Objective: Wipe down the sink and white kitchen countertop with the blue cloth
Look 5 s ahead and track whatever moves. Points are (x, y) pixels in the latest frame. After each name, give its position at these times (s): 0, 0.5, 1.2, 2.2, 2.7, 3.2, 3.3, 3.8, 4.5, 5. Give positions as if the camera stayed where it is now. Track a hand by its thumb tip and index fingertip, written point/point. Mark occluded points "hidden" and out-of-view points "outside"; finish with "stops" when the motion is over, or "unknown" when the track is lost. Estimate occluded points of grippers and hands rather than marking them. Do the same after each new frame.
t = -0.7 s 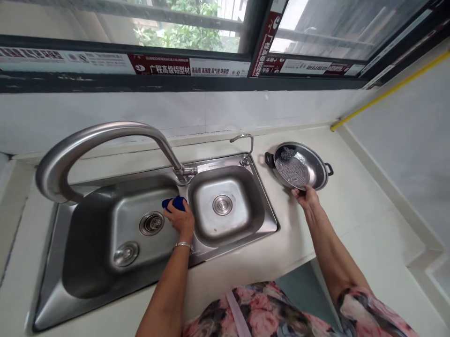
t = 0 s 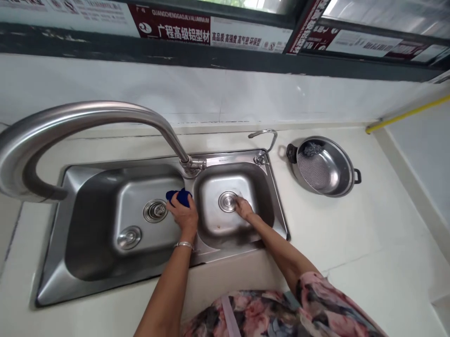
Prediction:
blue cloth: (179, 197) (179, 198) (179, 197) (126, 297) (131, 302) (131, 303) (130, 302) stops
curved steel faucet: (81, 114) (81, 114) (81, 114) (81, 114) (81, 114) (81, 114) (81, 114) (169, 140) (181, 127) (175, 134)
round steel drain stopper: (228, 201) (227, 201) (245, 208) stops
left hand: (188, 197)/(176, 193) (188, 197)/(176, 194) (187, 197)/(177, 194) (122, 296)/(110, 290) (129, 307)/(113, 303) (132, 305)/(113, 305) (132, 306)/(113, 305) (133, 303)/(113, 304) (136, 301)/(115, 301) (137, 299)/(116, 300)
right hand: (236, 205)/(231, 200) (229, 205)/(228, 202) (222, 188)/(219, 176) (196, 138)/(195, 134) unknown

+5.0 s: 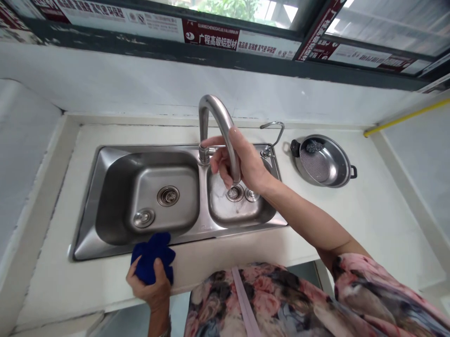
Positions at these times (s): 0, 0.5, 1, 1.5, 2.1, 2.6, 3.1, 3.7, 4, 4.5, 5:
curved steel faucet: (217, 109) (223, 108) (224, 103) (222, 104) (195, 112) (209, 112) (209, 112) (176, 130) (141, 88) (145, 85) (145, 85)
right hand: (233, 121)/(202, 143) (242, 132)/(214, 169) (260, 121)/(230, 161) (253, 128)/(223, 162) (202, 146)/(213, 177) (216, 157)/(220, 161) (217, 152)/(221, 154) (144, 145)/(154, 135) (97, 101)/(113, 84) (169, 141)/(157, 136) (251, 195)/(250, 186)

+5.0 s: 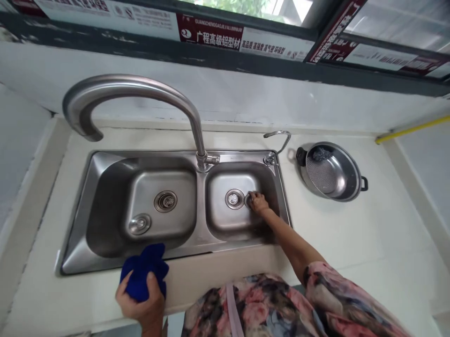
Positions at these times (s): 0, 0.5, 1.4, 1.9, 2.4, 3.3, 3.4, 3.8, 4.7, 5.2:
blue cloth: (144, 271) (144, 273) (266, 246) (324, 234) (288, 214) (250, 181) (256, 195) (257, 198) (260, 208) (246, 229)
round steel drain stopper: (251, 199) (234, 199) stops
right hand: (252, 203)/(250, 192) (238, 202)/(235, 196) (220, 205)/(220, 199) (332, 227)/(323, 218) (275, 222)/(269, 211) (256, 192)/(249, 188) (259, 207)/(254, 201) unknown

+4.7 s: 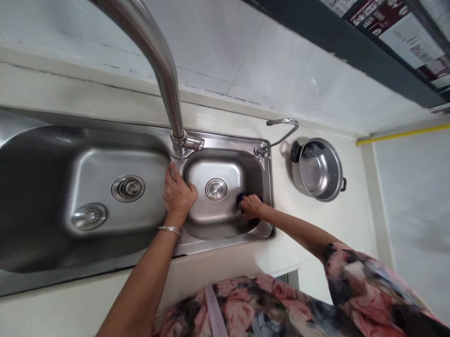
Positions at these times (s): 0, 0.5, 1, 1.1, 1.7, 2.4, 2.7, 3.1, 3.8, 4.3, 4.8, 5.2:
blue cloth: (242, 202) (225, 225) (241, 160) (244, 165) (199, 223) (186, 229) (238, 225) (199, 230) (265, 212) (271, 205) (241, 221) (263, 214)
left hand: (189, 185)/(170, 164) (190, 185)/(170, 163) (190, 184)/(170, 163) (190, 183)/(170, 163) (190, 180)/(173, 163) (181, 178)/(170, 162) stops
right hand: (241, 217)/(239, 211) (227, 230)/(223, 224) (248, 175)/(241, 171) (248, 180)/(242, 176) (201, 231)/(197, 224) (185, 231)/(179, 215) (246, 244)/(235, 232) (197, 241)/(195, 228) (273, 226)/(266, 212) (273, 225)/(269, 209) (254, 221)/(246, 208) (270, 232)/(263, 216)

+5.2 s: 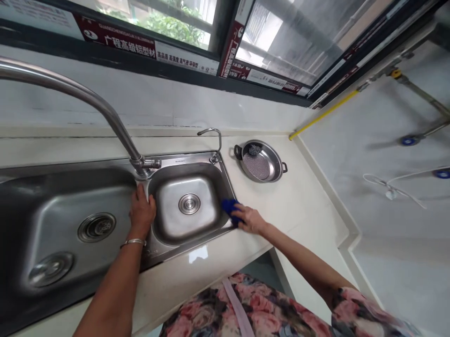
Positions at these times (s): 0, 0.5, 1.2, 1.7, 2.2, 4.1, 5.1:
blue cloth: (233, 211) (178, 241) (268, 220) stops
steel pot with black handles: (261, 162) (261, 162) (260, 159) (266, 162) (253, 192) (222, 185) hidden
steel wool scrubber: (254, 150) (254, 150) (254, 150) (254, 150) (254, 150) (158, 219) (169, 219)
left hand: (153, 195)/(141, 183) (151, 196)/(141, 185) (152, 190)/(137, 178) (152, 191)/(136, 177) (149, 199)/(149, 193) (150, 218)/(150, 214) (169, 212)/(168, 209)
right hand: (239, 221)/(231, 211) (176, 244)/(165, 236) (272, 172)/(266, 178) (272, 182)/(270, 181) (271, 209)/(271, 213) (252, 199)/(251, 192) unknown

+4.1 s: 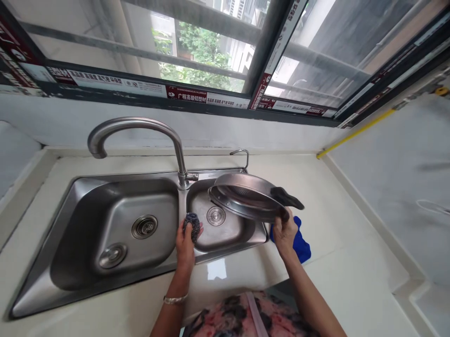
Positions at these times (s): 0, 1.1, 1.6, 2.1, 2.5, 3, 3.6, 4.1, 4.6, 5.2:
blue cloth: (298, 242) (298, 242) (298, 242) (291, 233) (285, 215) (266, 160) (268, 208) (261, 186) (279, 239) (261, 180)
steel pot with black handles: (250, 198) hidden (216, 212) stops
steel wool scrubber: (191, 226) (201, 225) (202, 163) (203, 160) (203, 158) (201, 162) (205, 162) stops
left hand: (189, 222)/(188, 219) (203, 219)/(202, 216) (211, 159)/(208, 157) unknown

